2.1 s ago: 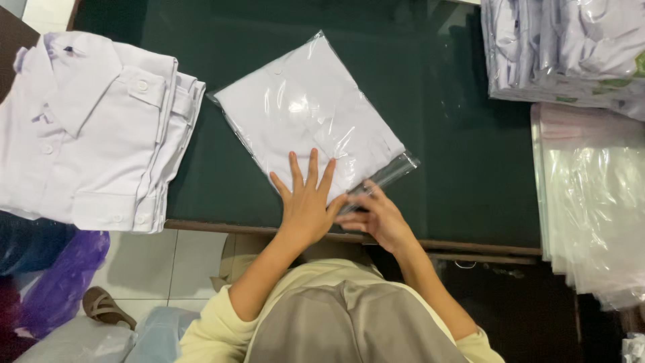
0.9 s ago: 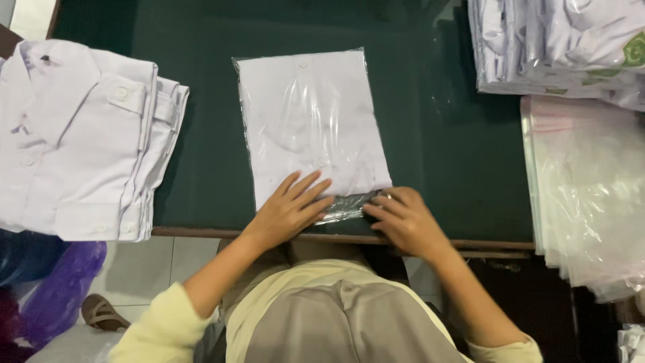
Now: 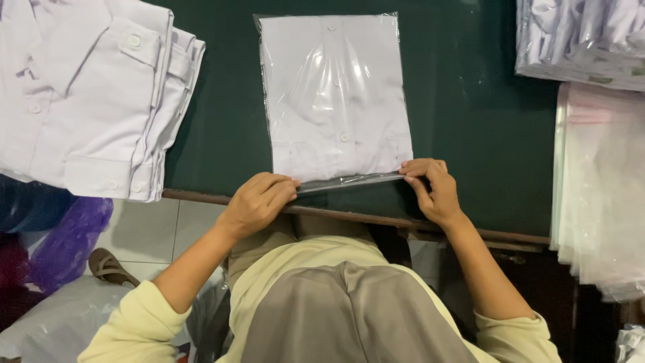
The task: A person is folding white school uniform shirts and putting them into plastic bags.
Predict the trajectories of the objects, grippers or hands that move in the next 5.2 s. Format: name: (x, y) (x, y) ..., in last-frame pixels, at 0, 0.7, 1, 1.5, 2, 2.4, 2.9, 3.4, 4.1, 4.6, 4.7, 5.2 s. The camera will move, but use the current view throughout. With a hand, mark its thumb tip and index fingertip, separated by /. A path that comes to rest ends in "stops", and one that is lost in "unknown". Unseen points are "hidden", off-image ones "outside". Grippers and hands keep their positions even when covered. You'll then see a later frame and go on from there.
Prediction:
white shirt packed in clear bag: (336, 101) (336, 96) (338, 93) (337, 90) (336, 92) (327, 141) (327, 144) (340, 152) (417, 198) outside outside outside
left hand: (299, 199)/(295, 194) (366, 179)/(361, 149) (370, 153)/(376, 127) (359, 156)/(367, 128) (305, 157)/(316, 131) (285, 212)/(306, 202) (276, 218)/(288, 226) (272, 212)/(304, 215) (260, 168)/(276, 190) (274, 131)/(276, 147) (276, 132)/(277, 150) (277, 131)/(274, 152)
right hand: (406, 181)/(408, 183) (401, 164)/(403, 163) (406, 162)/(413, 155) (369, 175)/(375, 137) (386, 163)/(377, 137) (381, 214)/(372, 187) (391, 214)/(386, 222) (392, 226)/(382, 225) (514, 199)/(526, 198) outside outside outside

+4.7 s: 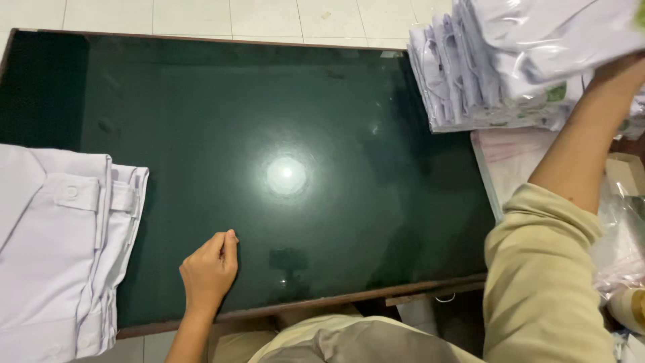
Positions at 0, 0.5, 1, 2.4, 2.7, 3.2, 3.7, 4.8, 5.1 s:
white shirt packed in clear bag: (559, 35) (538, 43) (540, 50) (506, 52) hidden hidden hidden hidden hidden
folded white shirt with green badge: (48, 250) (48, 250) (48, 250) (48, 250) (48, 250) (48, 250) (24, 248) (300, 241) (350, 225)
left hand: (231, 240)/(235, 256) (231, 238)/(232, 258) (231, 237)/(228, 263) (221, 249)/(229, 247) (161, 297)/(128, 281) (87, 354)/(69, 314) (90, 338)/(45, 324) (339, 314)/(338, 301) (282, 201)/(264, 188)
right hand: (592, 54)/(582, 42) (612, 54)/(599, 40) (601, 77)/(594, 79) (403, 150)/(439, 114) (350, 231)/(347, 200) (346, 228)/(345, 198) (346, 228)/(345, 197) (335, 233)/(335, 217) (397, 196)/(401, 182)

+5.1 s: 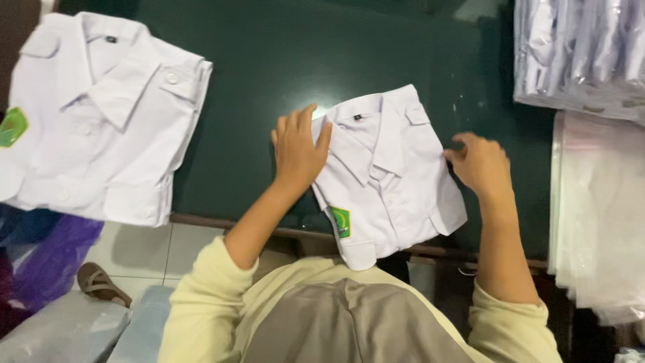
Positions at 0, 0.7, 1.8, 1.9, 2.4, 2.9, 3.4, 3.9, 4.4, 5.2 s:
folded white shirt with green badge: (388, 176) (382, 156) (381, 158) (380, 158) (380, 162) (384, 163) (379, 170) stops
left hand: (332, 132)/(316, 113) (370, 115)/(361, 93) (324, 114)/(323, 123) (322, 118)/(327, 124) (329, 123)/(334, 117) (341, 117)/(339, 111) (330, 117)/(334, 105) (330, 125)/(337, 115) (331, 123)/(326, 116) (327, 122)/(325, 119)
right hand: (448, 158)/(456, 145) (381, 113)/(386, 108) (464, 90)/(462, 84) (475, 93)/(471, 91) (427, 116)/(436, 119) (425, 122)/(437, 119) (438, 117)/(436, 120) (443, 111)/(440, 118) (433, 118)/(434, 119) (431, 112)/(430, 116)

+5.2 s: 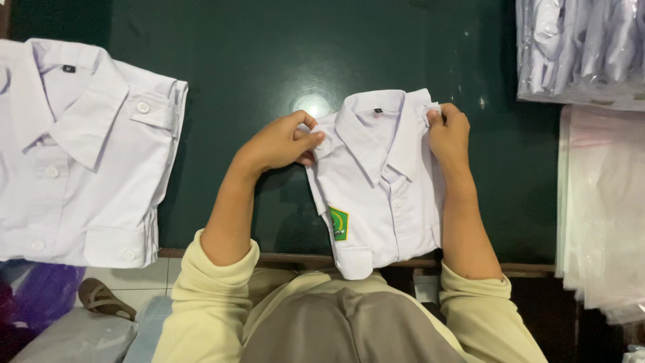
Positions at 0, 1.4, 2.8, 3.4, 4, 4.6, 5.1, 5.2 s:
folded white shirt with green badge: (378, 184) (390, 163) (372, 165) (377, 168) stops
left hand: (320, 142)/(318, 137) (322, 118)/(313, 112) (339, 128)/(305, 102) (326, 107)/(306, 76) (317, 103)/(303, 76) (315, 101)/(300, 76) (367, 136)/(360, 91) (370, 138)/(363, 93)
right hand: (431, 118)/(430, 122) (441, 119)/(437, 108) (435, 103)/(442, 84) outside outside outside (409, 135)/(433, 97) (412, 135)/(432, 98)

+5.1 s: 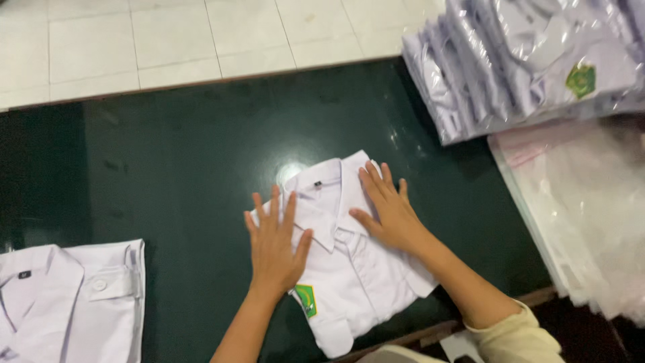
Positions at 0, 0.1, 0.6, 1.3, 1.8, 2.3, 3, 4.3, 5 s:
clear plastic bag: hidden hidden hidden hidden hidden (602, 225) (616, 229) (298, 202) (277, 196)
left hand: (312, 236)/(293, 199) (316, 238)/(296, 199) (254, 223)/(249, 222) (264, 228)/(259, 229) (292, 235)/(284, 205) (331, 254)/(321, 215) (334, 257)/(323, 219) (271, 227)/(275, 206) (228, 219)/(236, 200)
right hand: (353, 219)/(362, 177) (357, 217)/(362, 178) (382, 177)/(383, 174) (383, 173)/(385, 171) (370, 174)/(378, 174) (491, 169)/(491, 166) (605, 218)/(603, 223) (439, 256)/(469, 209) (464, 235)/(488, 224)

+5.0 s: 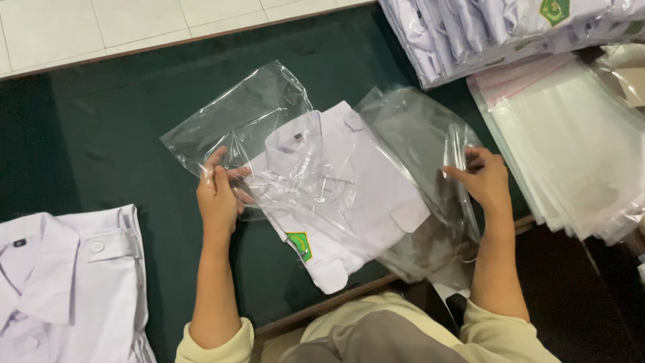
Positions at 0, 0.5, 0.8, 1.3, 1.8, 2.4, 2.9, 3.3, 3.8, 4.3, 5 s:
clear plastic bag: (260, 141) (237, 139) (205, 134) (197, 148) (193, 149) (206, 143) (237, 140) (243, 137) (246, 133) (239, 130) (236, 120)
clear plastic bag: (423, 182) (417, 171) (464, 171) (533, 158) (509, 145) stops
left hand: (215, 174)/(222, 154) (199, 174)/(204, 155) (176, 176)/(178, 156) (187, 181)/(132, 185) (286, 207)/(278, 172) (312, 232)/(286, 164) (305, 211)/(284, 161) (300, 206)/(279, 159) (300, 223)/(276, 161) (272, 216)/(292, 175) (273, 196)/(275, 193)
right hand: (447, 173)/(469, 160) (430, 190)/(442, 176) (493, 174)/(507, 160) (593, 167)/(597, 169) unknown

